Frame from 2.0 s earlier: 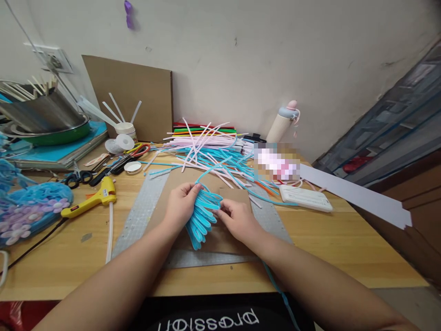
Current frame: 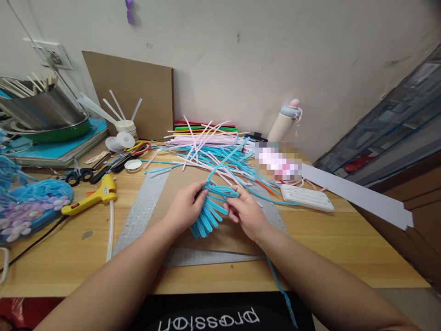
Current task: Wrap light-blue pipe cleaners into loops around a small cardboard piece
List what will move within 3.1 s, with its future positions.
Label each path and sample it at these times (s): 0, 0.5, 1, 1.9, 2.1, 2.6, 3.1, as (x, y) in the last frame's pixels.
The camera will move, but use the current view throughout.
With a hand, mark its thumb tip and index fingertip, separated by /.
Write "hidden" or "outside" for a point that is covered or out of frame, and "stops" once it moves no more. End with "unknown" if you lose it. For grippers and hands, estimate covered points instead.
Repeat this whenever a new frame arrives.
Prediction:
left hand: (209, 192)/(214, 186) (207, 188)/(209, 189) (208, 188)/(209, 189) (205, 185)/(206, 190) stops
right hand: (226, 199)/(225, 196) (224, 204)/(220, 196) (223, 204)/(224, 210) (221, 208)/(225, 218) (223, 206)/(224, 208) (221, 207)/(225, 211) (219, 207)/(226, 216)

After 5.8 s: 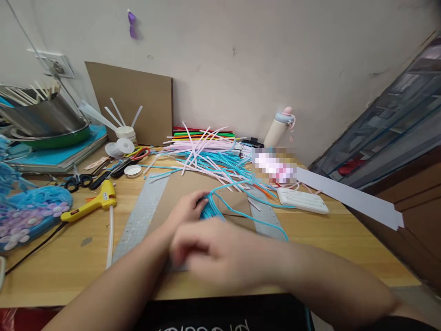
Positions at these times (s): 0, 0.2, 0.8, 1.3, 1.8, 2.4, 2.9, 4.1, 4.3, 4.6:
looped light-blue pipe cleaner bundle: (212, 209) (207, 220) (208, 224) (212, 229) (205, 230) stops
left hand: (207, 200)/(213, 194) (208, 199)/(213, 193) (213, 203)/(213, 202) (211, 212)/(212, 211) (210, 205)/(211, 209) (212, 207)/(212, 210) (213, 208)/(212, 210) (212, 204)/(209, 206) stops
right hand: (202, 233)/(194, 238) (222, 199)/(218, 200) (218, 198)/(216, 202) (221, 197)/(221, 198) (217, 198)/(218, 200) (215, 200)/(218, 203) (214, 204)/(214, 205) (218, 206)/(217, 207) (219, 205)/(216, 205) (216, 209)/(216, 206)

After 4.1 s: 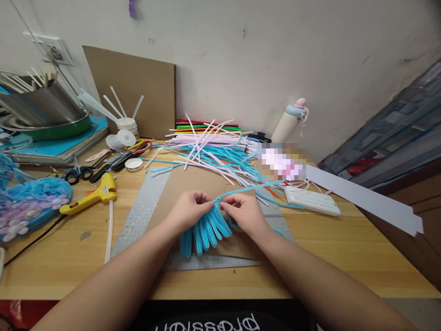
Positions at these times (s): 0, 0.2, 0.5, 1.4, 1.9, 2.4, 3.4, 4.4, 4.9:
looped light-blue pipe cleaner bundle: (207, 229) (208, 229) (207, 230) (207, 230) (206, 229) (208, 232) (208, 240) (201, 252) (203, 243)
left hand: (215, 203)/(212, 204) (215, 203)/(213, 205) (215, 204)/(213, 205) (215, 204)/(214, 205) (215, 202)/(213, 203) (217, 203)/(215, 205) (221, 214)/(218, 217) (219, 230)/(214, 229) (220, 218)/(216, 219)
right hand: (221, 204)/(220, 205) (223, 204)/(219, 203) (219, 207)/(219, 204) (218, 207)/(216, 204) (218, 208)/(218, 208) (220, 208)/(217, 210) (219, 213)/(221, 213) (225, 226)/(219, 229) (229, 217)/(222, 203)

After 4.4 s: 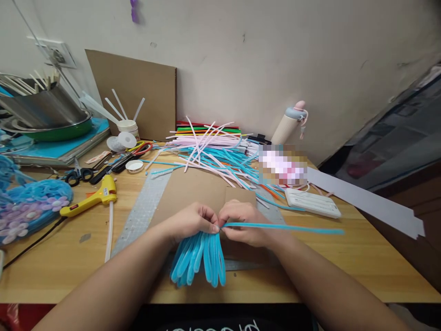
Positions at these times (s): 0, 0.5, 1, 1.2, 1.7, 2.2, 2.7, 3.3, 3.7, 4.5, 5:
looped light-blue pipe cleaner bundle: (202, 256) (204, 246) (199, 266) (195, 270) (185, 290) (189, 282) (188, 281) (193, 276) (195, 258) (203, 240) (199, 231)
left hand: (220, 233)/(215, 232) (221, 221)/(217, 222) (223, 242)/(219, 240) (220, 248)/(219, 246) (214, 274)/(212, 270) (216, 264)/(215, 261) (217, 264)/(218, 263) (218, 250)/(214, 251) (212, 229)/(212, 231) (210, 212)/(211, 214) (202, 201)/(202, 204)
right hand: (226, 229)/(220, 232) (230, 220)/(223, 206) (254, 245)/(244, 243) (242, 265)/(223, 264) outside/(439, 204) (275, 185)/(257, 203) (222, 263)/(230, 267) (233, 250)/(230, 250) (234, 236)/(228, 230) (288, 325)/(280, 327) (247, 236)/(247, 246)

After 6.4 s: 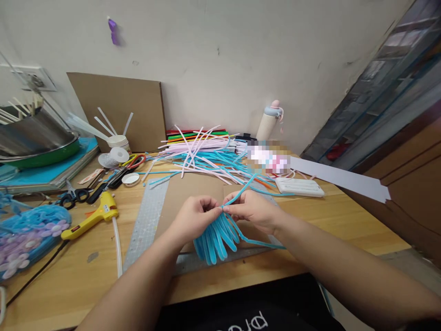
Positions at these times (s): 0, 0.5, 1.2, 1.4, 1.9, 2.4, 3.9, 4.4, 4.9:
looped light-blue pipe cleaner bundle: (216, 236) (217, 234) (216, 228) (217, 229) (218, 202) (215, 200) (205, 225) stops
small cardboard piece: (233, 192) (233, 192) (233, 192) (233, 192) hidden hidden (242, 198) (237, 215) (242, 211)
left hand: (223, 210)/(222, 215) (223, 208)/(221, 212) (218, 205)/(221, 203) (215, 200)/(220, 193) (214, 198)/(209, 200) (210, 195)/(206, 194) (214, 202)/(213, 207) (213, 197)/(213, 201) (214, 199)/(214, 204)
right hand: (223, 210)/(224, 210) (222, 208)/(224, 208) (219, 216)/(217, 218) (215, 220)/(213, 218) (223, 198)/(217, 196) (228, 189)/(223, 193) (234, 204)/(232, 183) (234, 208)/(228, 200) (235, 197)/(233, 193)

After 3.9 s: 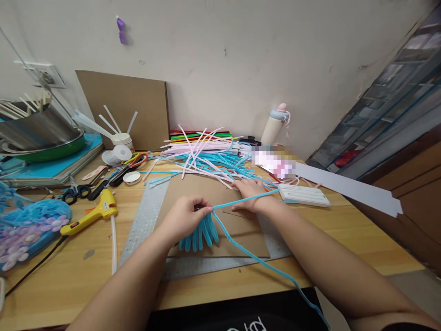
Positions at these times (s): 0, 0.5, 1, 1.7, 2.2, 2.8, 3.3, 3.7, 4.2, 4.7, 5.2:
looped light-blue pipe cleaner bundle: (201, 231) (200, 228) (201, 230) (199, 229) (201, 231) (203, 231) (202, 230) (201, 228) (199, 229) (200, 230) (195, 223)
small cardboard piece: (241, 204) (234, 223) (241, 220) (238, 221) (239, 220) (238, 218) (237, 216) (233, 209) (232, 209) (232, 211) (220, 198)
left hand: (212, 208)/(211, 212) (211, 203)/(211, 206) (212, 205)/(212, 209) (211, 203)/(210, 206) (213, 205)/(213, 210) (213, 203)/(210, 215) (213, 203)/(212, 210) (212, 201)/(210, 208) (211, 201)/(208, 208) (210, 202)/(208, 209) (200, 194)/(199, 198)
right hand: (233, 209)/(232, 188) (233, 214)/(227, 206) (234, 203)/(232, 199) (231, 204)/(232, 200) (232, 203)/(230, 200) (231, 197)/(227, 202) (232, 196)/(231, 198) (239, 187)/(237, 190) (239, 188)/(244, 192) (239, 188)/(245, 192) (231, 199)/(244, 210)

